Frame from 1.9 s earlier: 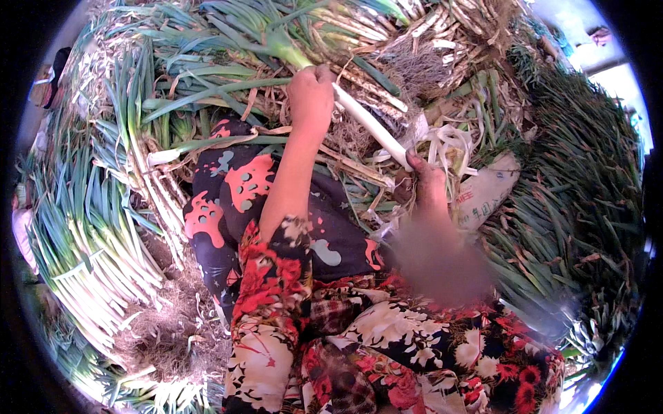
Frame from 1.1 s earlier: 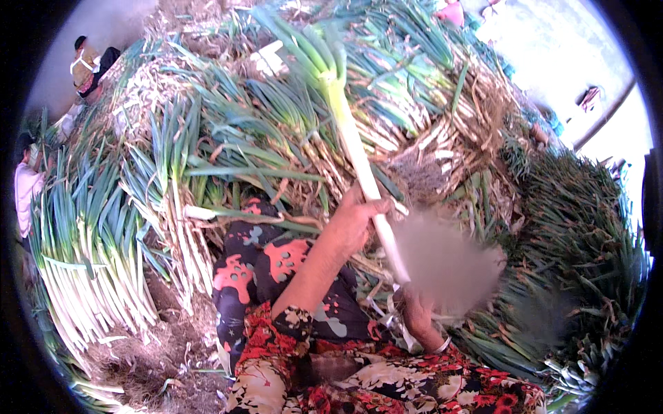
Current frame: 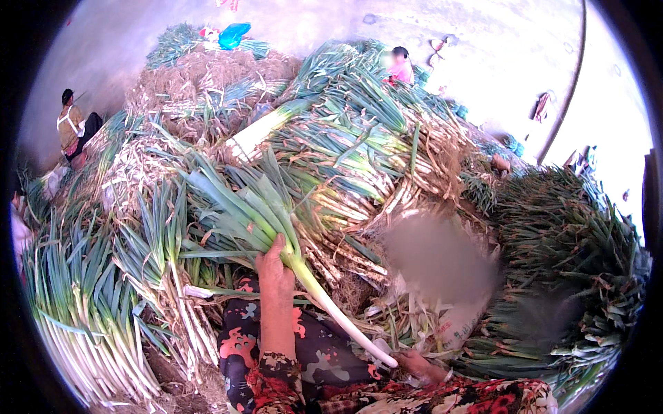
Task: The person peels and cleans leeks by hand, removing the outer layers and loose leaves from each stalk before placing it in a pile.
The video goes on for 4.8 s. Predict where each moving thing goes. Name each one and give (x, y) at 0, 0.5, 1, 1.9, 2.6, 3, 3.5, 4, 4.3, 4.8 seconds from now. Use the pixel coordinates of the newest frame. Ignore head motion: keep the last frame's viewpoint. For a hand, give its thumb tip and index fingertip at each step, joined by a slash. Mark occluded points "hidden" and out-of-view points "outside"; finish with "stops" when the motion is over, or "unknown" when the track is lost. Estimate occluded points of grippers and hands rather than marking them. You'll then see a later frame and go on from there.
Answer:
long leek with curved white stalk: (302, 273) (333, 280) (342, 289) (301, 289) (279, 314) (274, 314) (240, 300) (89, 258) hidden hidden
left hand: (282, 237)/(277, 229) (317, 240)/(317, 234) (317, 247)/(318, 243) (231, 231)/(245, 236) (147, 223)/(171, 231) (161, 233)/(192, 242) (165, 254)/(189, 244) (151, 361)/(160, 344) unknown
right hand: (393, 359)/(390, 362) (375, 293)/(369, 292) (362, 273)/(358, 275) (473, 337)/(469, 340) (392, 356)/(381, 359) (377, 354)/(374, 350) (371, 359)/(369, 350) (247, 375)/(239, 350) (208, 390)/(197, 382) (302, 292)/(299, 287)

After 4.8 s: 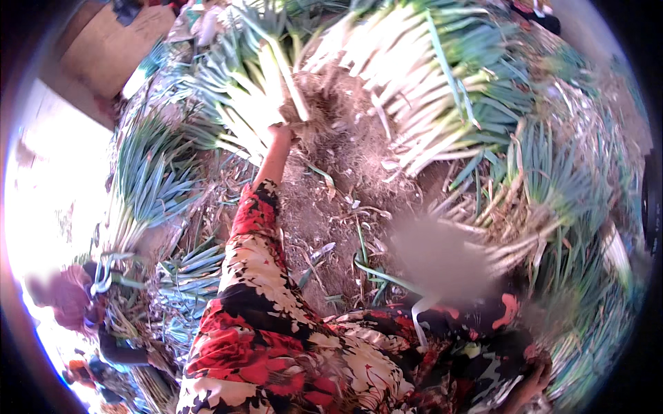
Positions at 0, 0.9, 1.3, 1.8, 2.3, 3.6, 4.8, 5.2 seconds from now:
leek with broad green leaves: hidden (556, 341) (576, 353) (564, 375) (540, 385) (534, 377) (535, 372) (535, 371)
left hand: (293, 123)/(288, 120) (539, 400)/(533, 401) (537, 390)/(533, 390) (535, 366)/(527, 367) (546, 377)/(543, 376) (566, 365)/(562, 371) (574, 355)/(573, 355) (576, 348)/(570, 361)
right hand: (542, 361)/(543, 355) (535, 367)/(533, 364) (535, 391)/(540, 387) outside outside outside outside (522, 393)/(523, 385)

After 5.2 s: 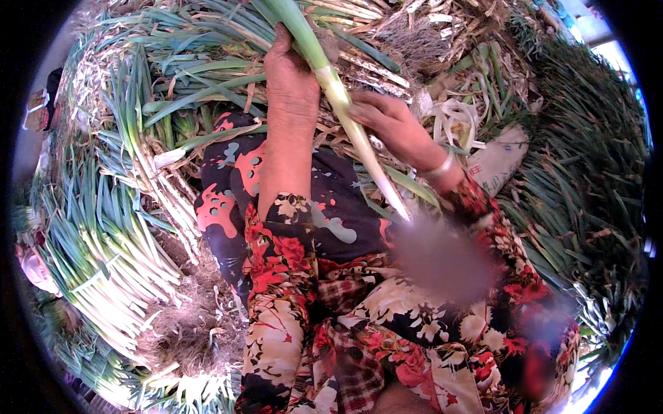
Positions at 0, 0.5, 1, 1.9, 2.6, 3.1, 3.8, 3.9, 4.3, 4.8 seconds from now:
leek with broad green leaves: (331, 87) (336, 92) (337, 90) (368, 108) (339, 92) (326, 90) (295, 89) (303, 80) (340, 72) (338, 74)
left hand: (272, 25)/(305, 19) (309, 34)/(316, 23) (297, 21)/(303, 5) (327, 27)/(340, 21) (279, 33)/(285, 28) (268, 23)/(292, 29) (248, 35)/(265, 39) (233, 41)/(245, 41) (314, 26)/(330, 33) (311, 27)/(333, 29)
right hand: (363, 114)/(353, 106) (347, 108)/(350, 95) (416, 157)/(420, 154) (378, 89)/(383, 88) (458, 218)/(466, 209) (403, 179)/(392, 180) (516, 275)/(520, 258) (522, 219)/(522, 205) (383, 102)/(376, 98) (357, 101)/(358, 103)

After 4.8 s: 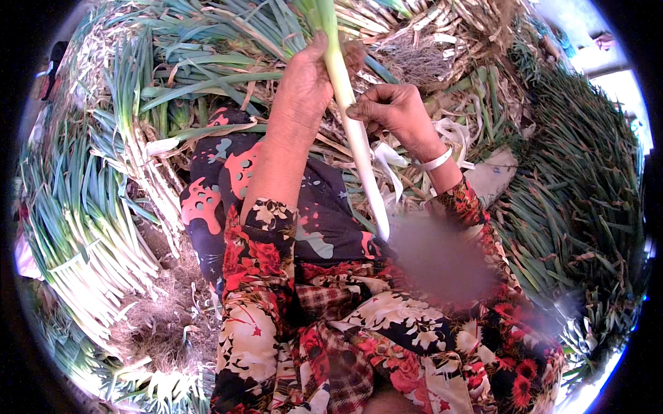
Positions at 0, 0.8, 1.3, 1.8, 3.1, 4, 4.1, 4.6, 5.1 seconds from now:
leek with broad green leaves: (340, 81) (343, 110) (376, 154) (377, 156) hidden (162, 390) (158, 398) hidden hidden
leek with straight stalk and fanned leaves: hidden hidden hidden hidden hidden hidden hidden (267, 75) (313, 70)
left hand: (320, 31)/(341, 36) (283, 25)/(300, 29) (267, 18)/(287, 26) (241, 24)/(267, 27) (163, 114)/(145, 68) (163, 358)/(164, 356) (159, 357)/(159, 356) (86, 301)/(92, 288) (163, 79)/(165, 63)
right hand: (355, 109)/(356, 112) (437, 236)/(433, 232) (409, 215)/(413, 198) (414, 210)/(411, 195) (360, 184)/(366, 159) (238, 165)/(237, 141) (251, 162)/(253, 139) (328, 131)/(326, 128) (340, 117)/(350, 117)

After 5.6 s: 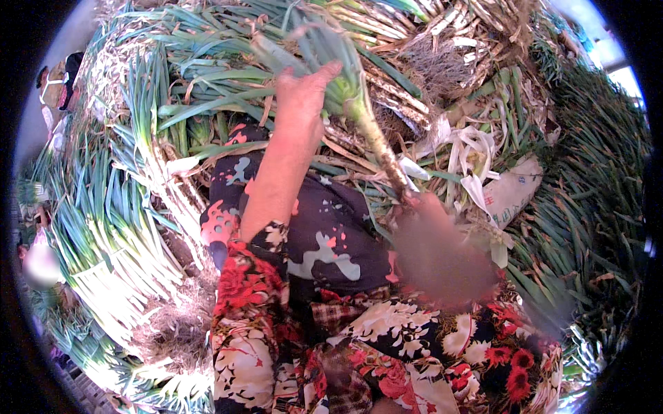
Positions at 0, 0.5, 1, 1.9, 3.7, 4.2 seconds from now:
leek with straight stalk and fanned leaves: (362, 116) (390, 117) (359, 125) (339, 119) (332, 123) (311, 105)
left hand: (339, 64)/(302, 63) (359, 50)/(360, 43) (326, 64)/(333, 58) (301, 61)/(319, 54) (292, 67)/(314, 72) (268, 56)/(289, 66)
right hand: (404, 195)/(401, 200) (416, 186)/(407, 179) (367, 126)/(377, 117) (414, 160)/(412, 149) (399, 197)/(403, 179) (483, 257)/(483, 245)

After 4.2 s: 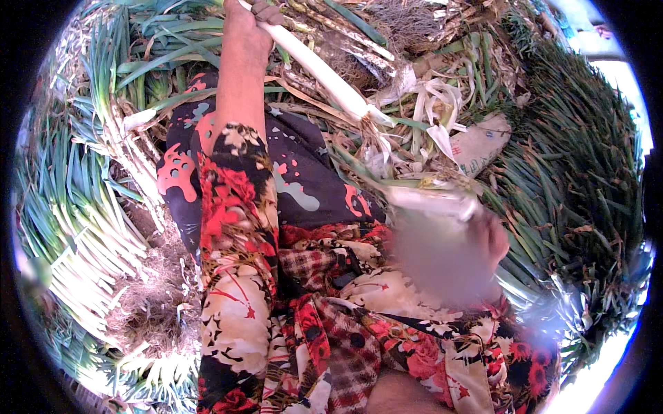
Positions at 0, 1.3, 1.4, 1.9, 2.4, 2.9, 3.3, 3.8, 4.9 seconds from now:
leek with straight stalk and fanned leaves: (278, 33) (74, 67) (109, 111) (113, 105) (121, 85) stops
leek with thick neck: hidden (314, 12) (314, 12) (309, 16) (415, 71) (369, 79) (322, 67) (339, 61) (332, 59)
left hand: outside/(256, 5) (79, 64)/(77, 80) (108, 105)/(96, 116) (130, 115)/(112, 112) (290, 11)/(277, 8) (355, 13)/(356, 15) outside/(308, 5) outside (314, 3)/outside
right hand: (460, 197)/(459, 186) (344, 66)/(345, 62) (342, 57)/(346, 49) (383, 72)/(378, 77) (426, 171)/(420, 167) (379, 83)/(380, 67) (377, 148)/(388, 141) (360, 97)/(349, 87) (347, 94)/(345, 101)

